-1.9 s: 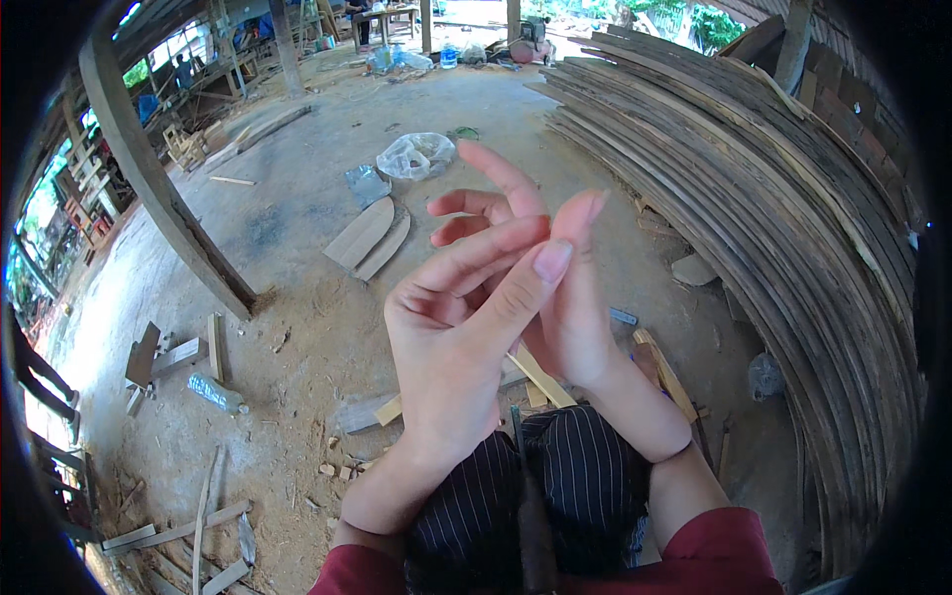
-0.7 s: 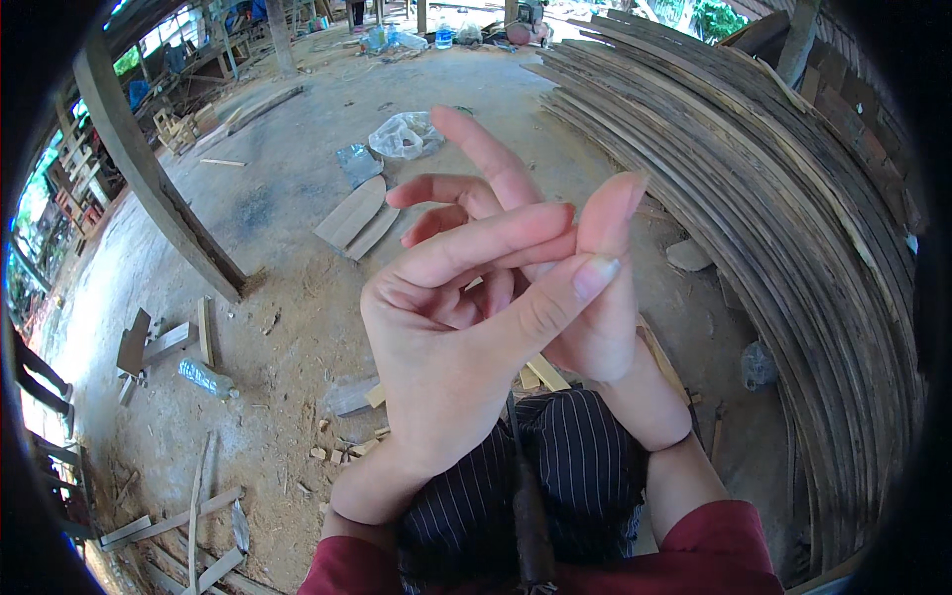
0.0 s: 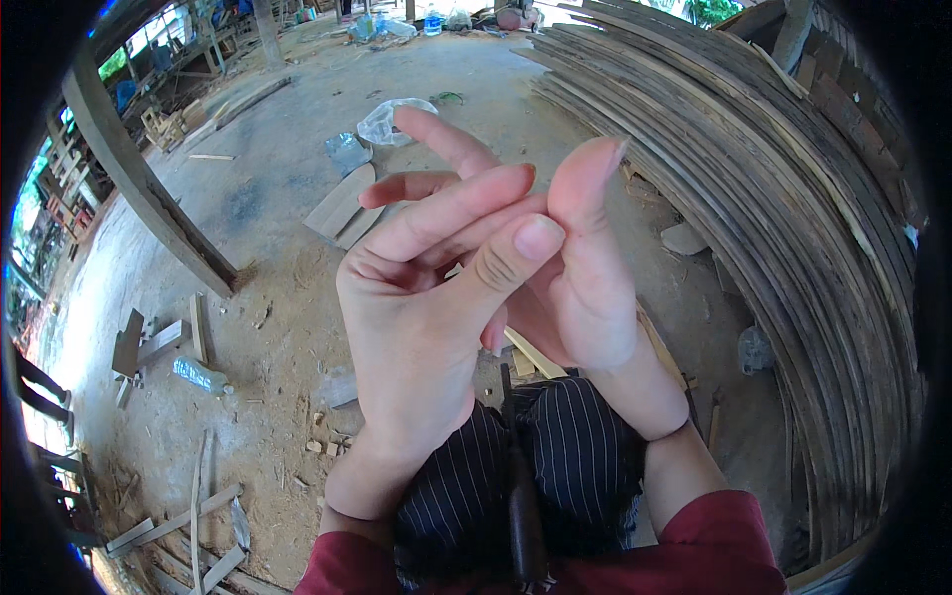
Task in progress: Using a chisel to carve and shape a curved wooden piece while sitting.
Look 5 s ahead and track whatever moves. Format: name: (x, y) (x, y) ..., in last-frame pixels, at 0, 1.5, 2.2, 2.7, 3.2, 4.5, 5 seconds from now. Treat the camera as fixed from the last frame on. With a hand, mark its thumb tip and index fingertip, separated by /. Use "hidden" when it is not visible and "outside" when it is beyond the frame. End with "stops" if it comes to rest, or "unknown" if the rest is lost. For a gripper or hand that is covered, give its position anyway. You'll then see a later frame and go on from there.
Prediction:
chisel with dark wooden handle: (522, 491) (461, 297) (449, 309) (449, 314) stops
long yellow wooden stick: (535, 357) (537, 346) (538, 350) (537, 352) (537, 351) (481, 251) (485, 315)
left hand: (527, 233)/(506, 165) (463, 304)/(464, 296) (456, 308)/(444, 308) (453, 313)/(442, 313) (454, 313)/(443, 312) (466, 317)/(458, 318) (466, 317)/(458, 317)
right hand: (620, 133)/(418, 132) (558, 376)/(571, 363) (552, 381)/(567, 369) (551, 384)/(567, 373) (549, 384)/(565, 372) (535, 303)/(542, 263) (528, 335)/(529, 287)

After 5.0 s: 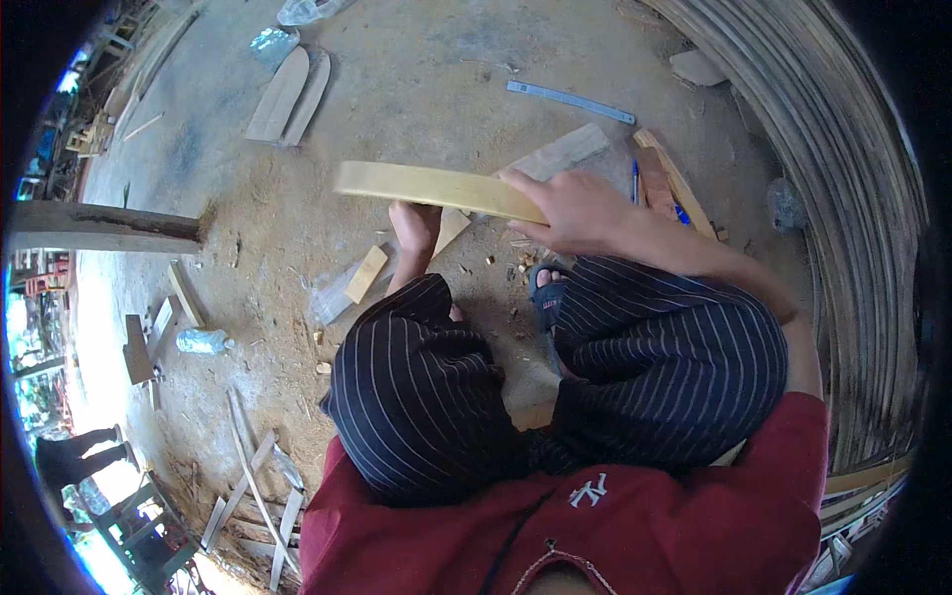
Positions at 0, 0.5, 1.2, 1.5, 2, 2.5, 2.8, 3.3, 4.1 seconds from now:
chisel with dark wooden handle: (423, 194) (418, 195) (421, 196) (422, 196) (423, 196) (425, 198) (424, 196) (423, 188) (422, 173)
long yellow wooden stick: (454, 190) (381, 106) (445, 195) (447, 202) (483, 109) (422, 165) (430, 157) (435, 203) (512, 143)
left hand: (441, 184)/(432, 186) (434, 187)/(428, 192) (440, 187)/(427, 184) (437, 186)/(427, 184) (439, 191)/(429, 193) (440, 188)/(434, 193) (443, 192)/(434, 193) (440, 196)/(431, 189) (453, 161)/(448, 171)
right hand: (517, 214)/(507, 143) (504, 213)/(497, 135) (504, 224)/(515, 182) (508, 232)/(519, 193) (495, 214)/(515, 179) (509, 212)/(524, 185) (505, 205)/(529, 178) (512, 230)/(525, 191) (546, 199)/(561, 183)

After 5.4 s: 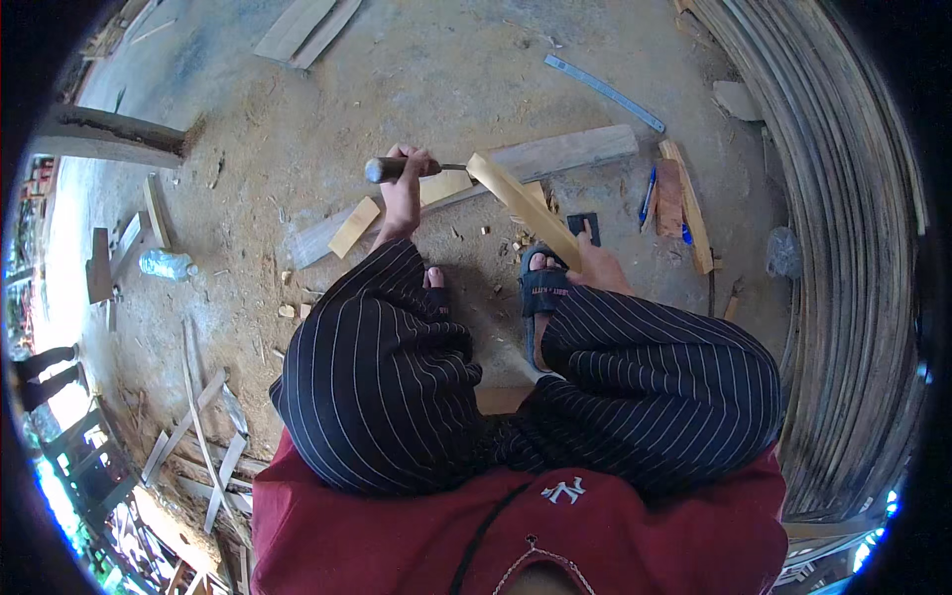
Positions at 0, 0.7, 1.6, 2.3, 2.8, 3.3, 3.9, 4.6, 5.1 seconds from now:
chisel with dark wooden handle: (409, 168) (381, 199) (402, 154) (419, 154) (442, 143) (450, 143) (441, 130) (440, 140) (442, 140)
long yellow wooden stick: (530, 213) (528, 214) (535, 211) (545, 190) outside (504, 144) (477, 40) (468, 124) (463, 141)
left hand: (424, 154)/(417, 161) (344, 186)/(353, 192) (405, 132)/(395, 143) (433, 136)/(428, 146) (460, 130)/(456, 143) (473, 126)/(462, 137) (463, 119)/(457, 136) (470, 133)/(466, 136) (466, 141)/(463, 133)
right hand: (569, 272)/(582, 238) (570, 277)/(582, 253) (559, 264)/(555, 257) (573, 255)/(571, 242) (648, 176)/(648, 143) (601, 207)/(612, 172) (588, 164)/(599, 131) (576, 207)/(589, 175) (566, 209)/(582, 189)

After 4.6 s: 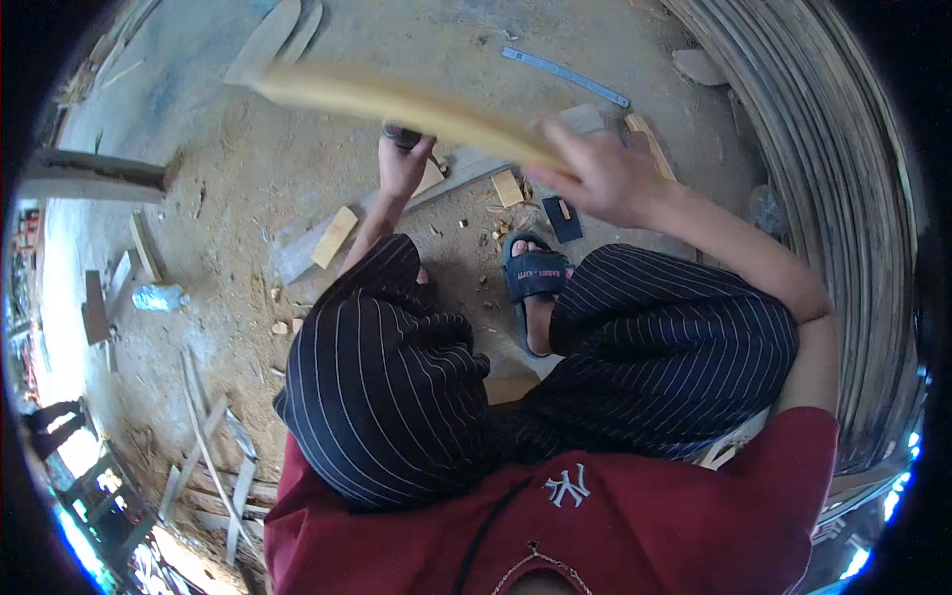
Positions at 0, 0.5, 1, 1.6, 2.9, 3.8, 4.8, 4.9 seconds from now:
chisel with dark wooden handle: (406, 140) (408, 139) (409, 138) (408, 144) (397, 138) (404, 138) (394, 138) (381, 148)
long yellow wooden stick: (424, 113) (420, 130) (437, 76) (402, 90) (444, 60) (459, 102) (457, 94) (478, 59)
left hand: (434, 129)/(431, 132) (431, 137)/(427, 130) (431, 129)/(422, 131) (429, 134)/(423, 130) (417, 126)/(409, 129) (423, 126)/(416, 129) (408, 126)/(398, 127) (385, 129)/(380, 136)
right hand: (537, 175)/(547, 145) (527, 179)/(543, 160) (537, 174)/(558, 168) (537, 180)/(542, 160) (526, 146)/(554, 139) (526, 147)/(561, 134) (534, 143)/(572, 146) (546, 137)/(576, 148)

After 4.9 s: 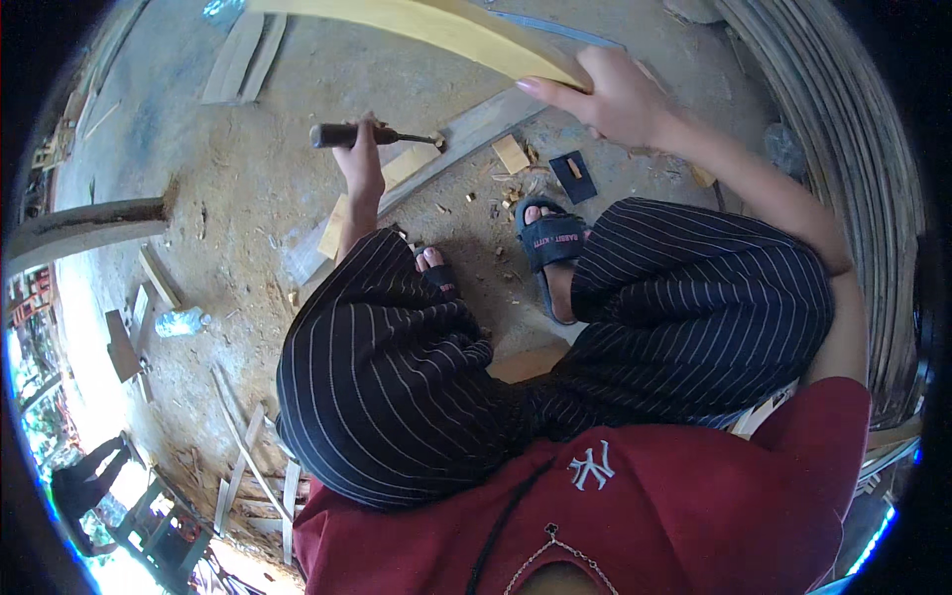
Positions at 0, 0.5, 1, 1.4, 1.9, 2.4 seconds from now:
chisel with dark wooden handle: (369, 135) (361, 159) (352, 174) (376, 152) (411, 182) (394, 181)
long yellow wooden stick: (446, 27) (486, 79) (511, 151) (527, 158) (533, 59) (508, 69)
left hand: (369, 116)/(366, 124) (347, 144)/(356, 145) (313, 175)/(330, 178) (381, 164)/(365, 159) (418, 192)/(392, 166) (405, 186)/(381, 172)
right hand: (536, 97)/(573, 103) (556, 140)/(567, 129) (564, 185)/(585, 185) (581, 189)/(595, 188) (573, 96)/(578, 70) (541, 94)/(552, 74)

